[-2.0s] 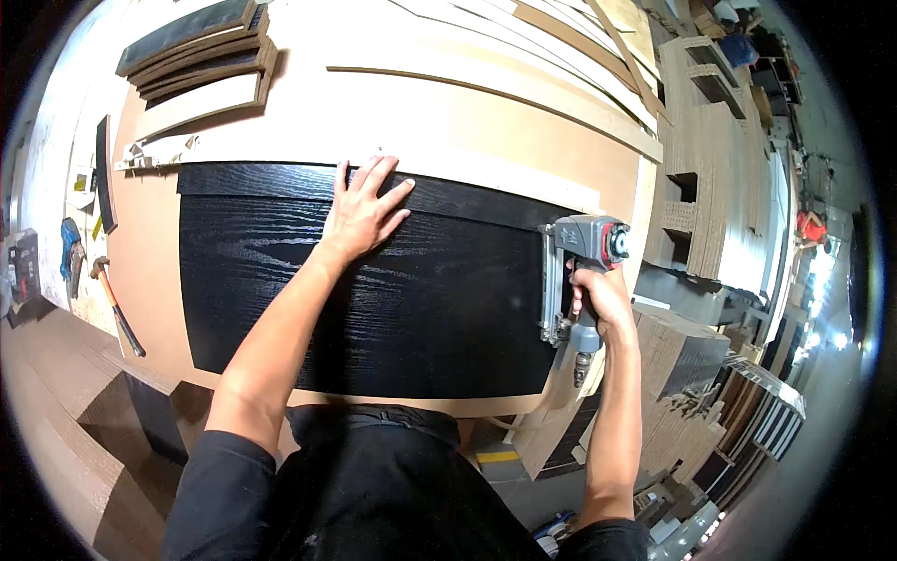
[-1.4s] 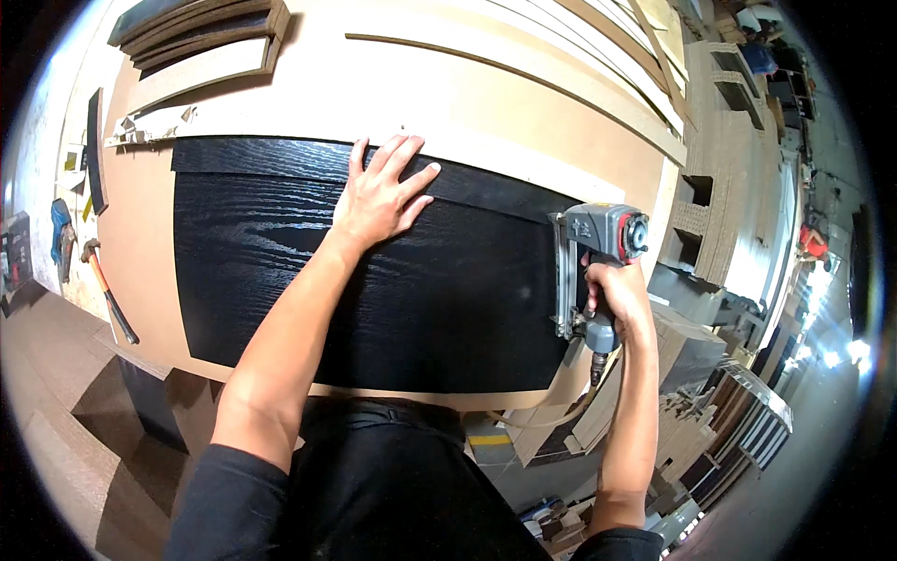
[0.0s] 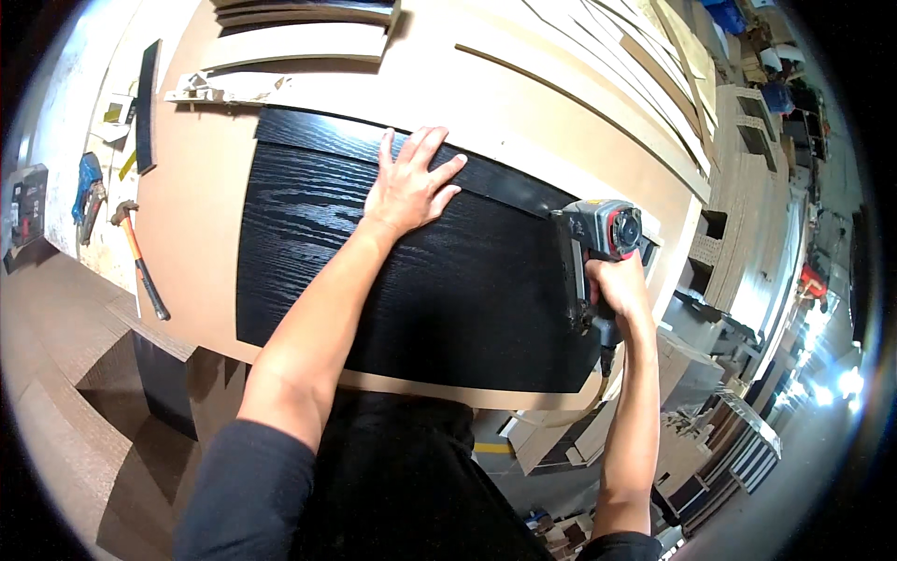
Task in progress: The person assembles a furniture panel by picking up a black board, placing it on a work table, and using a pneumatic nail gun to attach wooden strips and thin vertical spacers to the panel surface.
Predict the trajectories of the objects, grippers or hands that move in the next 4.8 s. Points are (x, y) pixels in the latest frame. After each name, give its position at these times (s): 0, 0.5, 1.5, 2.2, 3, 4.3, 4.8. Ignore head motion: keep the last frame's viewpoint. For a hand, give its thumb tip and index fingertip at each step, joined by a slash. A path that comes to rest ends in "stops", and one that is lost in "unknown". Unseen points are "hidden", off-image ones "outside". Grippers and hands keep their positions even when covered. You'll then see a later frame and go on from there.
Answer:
grey pneumatic nail gun: (594, 257) (539, 237) (474, 201) (452, 190) (304, 136) (444, 377) (446, 363)
short black wooden strip: (294, 43) (294, 43) (294, 43) (294, 43) (294, 43) (293, 51) (246, 225)
left hand: (455, 190)/(463, 161) (384, 170)/(391, 142) (306, 152)/(302, 124) (290, 143)/(288, 119) (285, 134)/(287, 139) (288, 63)/(296, 29) (228, 229)/(231, 215)
right hand: (593, 267)/(594, 269) (531, 254)/(530, 242) (468, 225)/(466, 210) (447, 207)/(452, 208) (304, 156)/(306, 144) (430, 394)/(447, 369) (434, 380)/(442, 372)

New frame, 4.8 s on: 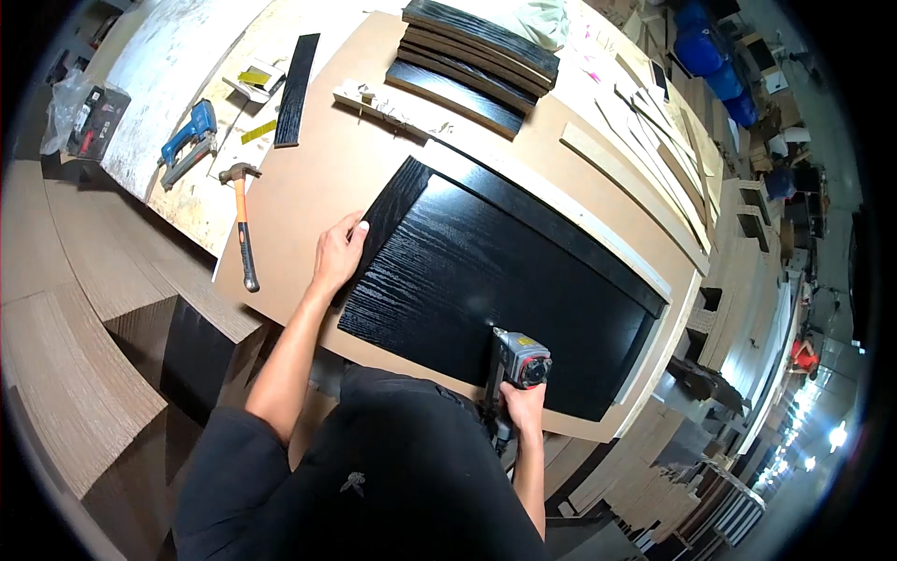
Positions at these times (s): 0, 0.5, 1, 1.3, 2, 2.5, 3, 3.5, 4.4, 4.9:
grey pneumatic nail gun: (516, 373) (517, 373) (522, 379) (534, 382) (540, 386) (519, 253) (486, 225) (490, 223) (499, 211) (480, 200)
short black wooden strip: (376, 227) (381, 236) (401, 229) (404, 234) (403, 247) stops
left hand: (363, 224)/(361, 214) (414, 228)/(391, 193) (426, 218)/(402, 193) (432, 218)/(406, 188) (437, 222)/(411, 191) stops
right hand: (504, 386)/(510, 381) (506, 382)/(510, 383) (513, 393)/(519, 383) (525, 397)/(526, 395) (525, 409)/(527, 407) (520, 270)/(517, 258) (485, 237)/(482, 228) (488, 236)/(485, 228) (496, 230)/(495, 219) (476, 218)/(477, 200)

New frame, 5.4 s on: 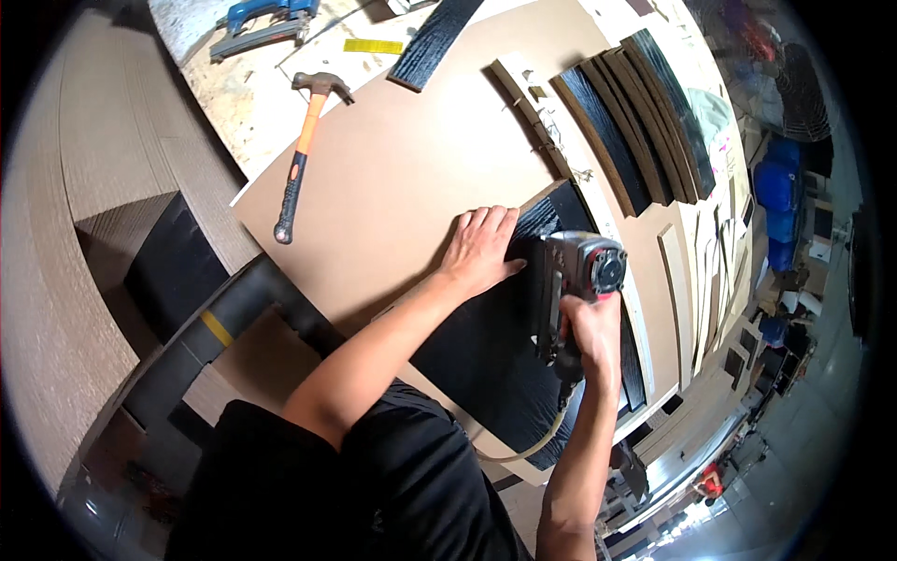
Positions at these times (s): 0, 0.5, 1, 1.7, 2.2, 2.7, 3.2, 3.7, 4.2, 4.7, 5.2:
grey pneumatic nail gun: (575, 285) (535, 317) (529, 320) (523, 321) (469, 363) (471, 355) (471, 355) (468, 403) (485, 452) (498, 442) (494, 444)
left hand: (517, 259)/(511, 211) (407, 318)/(403, 296) (406, 315)/(406, 298) (413, 307)/(410, 292) (409, 301)/(409, 293) (409, 302)/(408, 296) (410, 303)/(410, 297) (429, 312)/(407, 281) (402, 298)/(396, 282) (507, 172)/(503, 151) (578, 99)/(582, 65)
right hand: (570, 303)/(570, 291) (523, 344)/(535, 319) (519, 347)/(529, 322) (519, 340)/(516, 334) (459, 388)/(464, 367) (463, 378)/(470, 370) (461, 372)/(469, 359) (458, 425)/(466, 416) (471, 455)/(479, 451) (482, 448)/(497, 441) (481, 450)/(494, 446)

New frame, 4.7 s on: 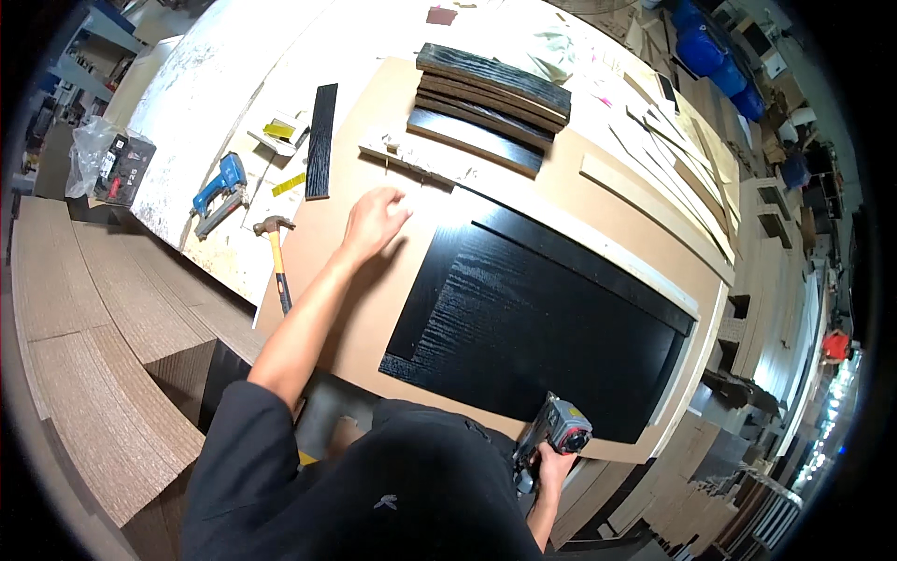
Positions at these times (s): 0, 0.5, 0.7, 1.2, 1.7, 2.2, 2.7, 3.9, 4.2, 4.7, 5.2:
grey pneumatic nail gun: (555, 432) (556, 436) (555, 435) (549, 451) (551, 479) (607, 482) (660, 469) (694, 367) (694, 369) (672, 412) (671, 407)
short black wooden strip: (476, 142) (483, 146) (480, 147) (493, 154) (511, 262) (569, 376) (640, 381) (650, 381) (651, 378) (656, 378) (660, 375)
left hand: (408, 212)/(400, 200) (436, 126)/(422, 101) (445, 135)/(416, 114) (449, 152)/(463, 120) (471, 298)/(460, 266) (560, 405)/(573, 377) (637, 401)/(648, 377) (649, 403)/(659, 377) (648, 402)/(661, 376) (638, 392)/(659, 354) (638, 387)/(660, 354)
right hand: (541, 444)/(556, 432) (543, 447)/(558, 439) (534, 447)/(558, 442) (534, 458)/(542, 454) (543, 482)/(553, 475) (598, 486)/(607, 478) (651, 476)/(657, 468) (692, 373)/(691, 367) (691, 374)/(690, 374) (667, 421)/(669, 416) (667, 417)/(667, 410)

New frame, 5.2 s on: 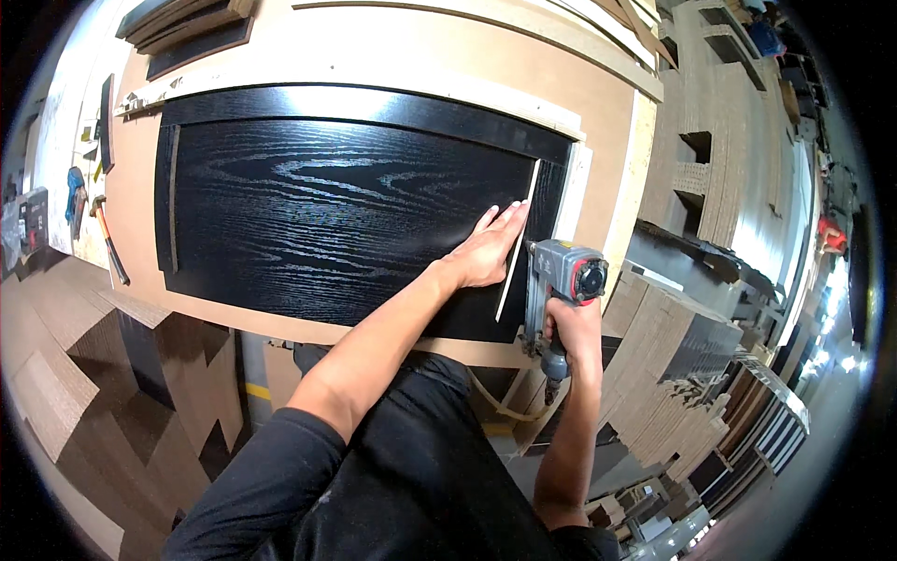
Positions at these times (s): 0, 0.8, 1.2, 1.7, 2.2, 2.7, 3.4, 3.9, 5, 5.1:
grey pneumatic nail gun: (559, 289) (535, 356) (529, 358) (528, 357) (537, 361) (565, 359) (564, 358) (566, 352) stops
long black wooden strip: (498, 13) (498, 13) (498, 13) (498, 13) (498, 13) (498, 13) (521, 28) (430, 263) (355, 323) (356, 322)
right hand: (553, 305)/(551, 294) (525, 378)/(528, 362) (515, 376)/(518, 365) (513, 372)/(518, 362) (525, 375)/(533, 360) (562, 362)/(568, 353) (556, 363)/(560, 354) (557, 355)/(561, 349) (562, 346)/(562, 343) (563, 346)/(560, 347)

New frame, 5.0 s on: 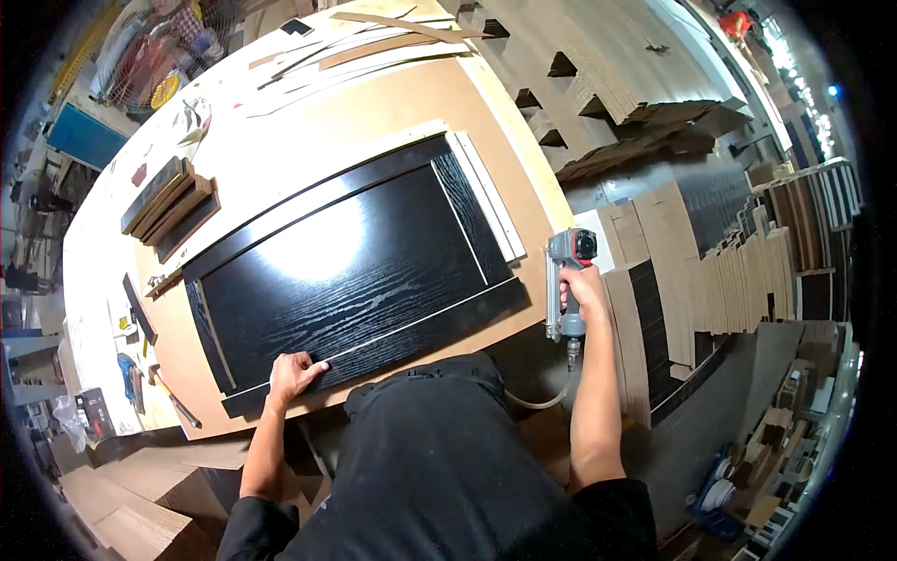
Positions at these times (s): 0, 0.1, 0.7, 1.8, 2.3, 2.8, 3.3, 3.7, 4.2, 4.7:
grey pneumatic nail gun: (568, 272) (567, 273) (489, 257) (467, 254) (472, 197) (406, 195) (403, 185) (562, 215) (380, 264) (266, 361)
long black wooden strip: (381, 353) (381, 352) (330, 370) stops
left hand: (326, 365)/(308, 370) (326, 364)/(307, 369) (425, 303)/(431, 266) (399, 222)/(456, 238) (437, 185)/(512, 193) (405, 158)/(456, 166) (359, 146)/(436, 150) (547, 168)/(546, 209) (317, 253)/(382, 254) (217, 362)/(231, 368)
right hand: (560, 274)/(560, 273) (561, 273)/(561, 277) (494, 304)/(508, 277) (541, 328)/(517, 335) (499, 316)/(523, 311) (473, 331)/(494, 291) (534, 358)/(527, 327) (561, 353)/(547, 345) (496, 374)/(490, 360) (370, 428)/(366, 409)

